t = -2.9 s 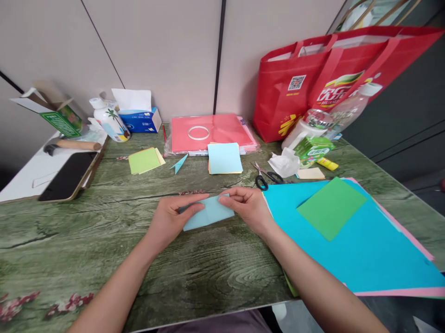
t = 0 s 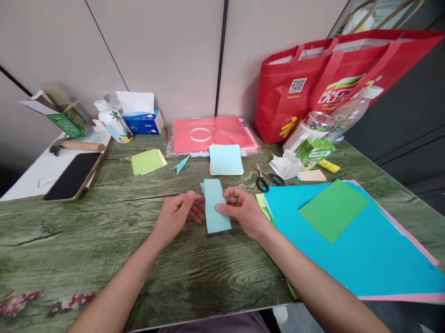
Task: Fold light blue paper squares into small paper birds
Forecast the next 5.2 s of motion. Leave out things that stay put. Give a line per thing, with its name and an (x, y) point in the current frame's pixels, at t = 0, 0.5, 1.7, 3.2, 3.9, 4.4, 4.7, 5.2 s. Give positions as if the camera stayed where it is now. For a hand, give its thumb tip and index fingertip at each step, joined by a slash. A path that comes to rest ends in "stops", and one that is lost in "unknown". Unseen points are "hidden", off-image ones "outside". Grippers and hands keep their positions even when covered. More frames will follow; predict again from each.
light blue paper square: (216, 205) (213, 212) (216, 219) (214, 216) (212, 215) (213, 227) (208, 221) (211, 210)
left hand: (200, 193)/(206, 203) (213, 208)/(210, 220) (215, 212)/(211, 224) (214, 210)/(208, 223) (212, 208)/(204, 222) (215, 216)/(202, 231) (211, 211)/(204, 225) (208, 208)/(205, 209)
right hand: (216, 208)/(225, 200) (215, 205)/(216, 203) (219, 201)/(224, 206) (217, 204)/(216, 201) (216, 209)/(216, 203) (215, 210)/(215, 200) (217, 206)/(218, 201) (224, 195)/(225, 196)

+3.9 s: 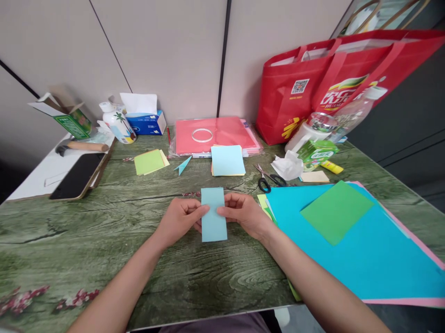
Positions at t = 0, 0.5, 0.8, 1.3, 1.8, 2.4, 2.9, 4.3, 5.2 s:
light blue paper square: (213, 215) (215, 227) (210, 221) (213, 210) (216, 200) (211, 206) (209, 210) (216, 209) (211, 209)
left hand: (214, 208)/(206, 222) (217, 216)/(204, 231) (213, 211)/(206, 225) (210, 207)/(207, 209) (205, 202)/(202, 194) (200, 202)/(201, 198) (197, 207)/(201, 203) (215, 218)/(210, 211) (206, 218)/(205, 211)
right hand: (217, 209)/(218, 203) (216, 209)/(217, 200) (219, 206)/(220, 201) (226, 195)/(227, 196) (232, 189)/(233, 190) (226, 198)/(226, 201) (226, 203)/(225, 202) (226, 216)/(222, 205) (228, 215)/(227, 215)

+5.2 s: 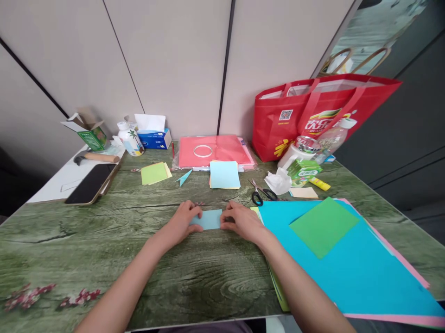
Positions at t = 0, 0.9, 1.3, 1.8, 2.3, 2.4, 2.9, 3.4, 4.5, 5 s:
light blue paper square: (208, 219) (208, 221) (197, 218) (204, 222) (207, 222) (208, 221) (208, 222) (210, 211) (219, 195) (199, 210)
left hand: (204, 227)/(203, 221) (200, 228)/(202, 220) (196, 230)/(201, 222) (196, 231)/(202, 221) (200, 232)/(201, 221) (201, 233)/(201, 221) (201, 229)/(200, 218) (191, 218)/(190, 209) (192, 199)/(189, 198) (202, 206)/(201, 194)
right hand: (223, 225)/(223, 226) (228, 224)/(230, 229) (202, 224)/(201, 227) (212, 229)/(214, 232) (226, 212)/(221, 210) (223, 215)/(218, 210) (219, 221)/(214, 215) (224, 211)/(221, 209) (227, 201)/(227, 197) (200, 239)/(203, 208)

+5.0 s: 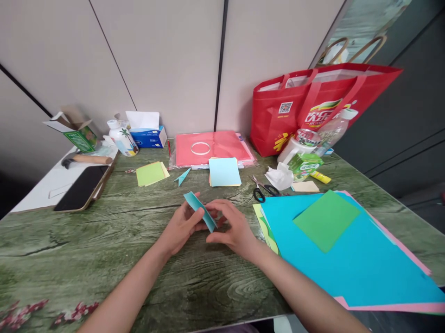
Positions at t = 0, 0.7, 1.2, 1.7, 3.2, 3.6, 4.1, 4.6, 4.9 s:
light blue paper square: (201, 211) (207, 204) (209, 206) (206, 200) (210, 200) (210, 204) stops
left hand: (204, 207)/(202, 194) (203, 208)/(200, 189) (210, 225)/(217, 214) (211, 223)/(213, 222) (209, 213)/(207, 204) (208, 212)/(207, 206) (210, 213)/(207, 207) stops
right hand: (203, 242)/(205, 209) (224, 206)/(218, 205) (224, 207)/(218, 204) (224, 206)/(217, 204) (212, 219)/(225, 191) (210, 221)/(219, 195) (210, 222)/(216, 202) (208, 225)/(214, 217) (209, 225)/(215, 218)

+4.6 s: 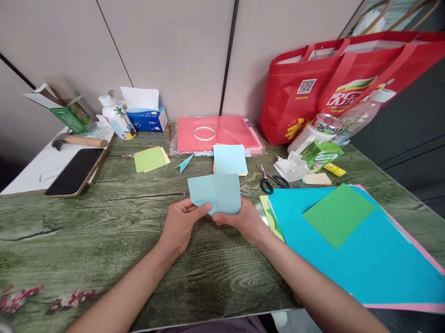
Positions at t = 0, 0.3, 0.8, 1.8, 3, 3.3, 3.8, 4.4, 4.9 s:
light blue paper square: (215, 194) (214, 194) (214, 194) (214, 195) (214, 194) (214, 193) (206, 189) (196, 188) (194, 195)
left hand: (214, 205)/(213, 199) (215, 204)/(213, 200) (213, 203)/(211, 200) (212, 203)/(211, 198) (216, 209)/(213, 210) (214, 205)/(209, 205) (207, 200)/(202, 199) (205, 197)/(200, 197) (209, 200)/(204, 196)
right hand: (212, 217)/(218, 208) (212, 217)/(218, 209) (211, 217)/(219, 209) (214, 213)/(216, 201) (216, 212)/(222, 201) (222, 211)/(223, 201) (225, 210)/(224, 199) (218, 208)/(215, 195) (220, 208)/(212, 195)

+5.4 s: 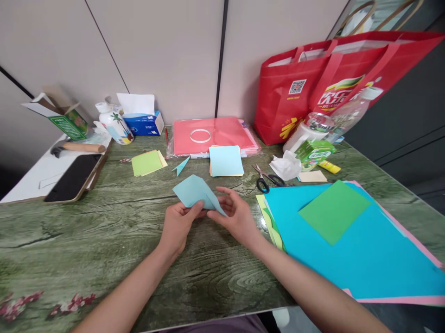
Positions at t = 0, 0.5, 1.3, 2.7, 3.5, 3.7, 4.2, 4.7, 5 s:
light blue paper square: (199, 194) (208, 192) (201, 196) (210, 189) (210, 191) (215, 204) (214, 209) (211, 224) (211, 231)
left hand: (207, 203)/(207, 203) (207, 205)/(203, 202) (204, 206)/(198, 212) (203, 200)/(205, 195) (203, 200)/(202, 195) (208, 206)/(206, 198) (202, 199)/(202, 199) (207, 205)/(207, 201) (210, 210)/(210, 199)
right hand: (208, 214)/(216, 191) (215, 208)/(217, 197) (211, 208)/(214, 205) (210, 210)/(213, 207) (218, 202)/(232, 191) (219, 201)/(235, 180) (215, 203)/(222, 190) (219, 204)/(217, 191) (221, 211)/(215, 208)

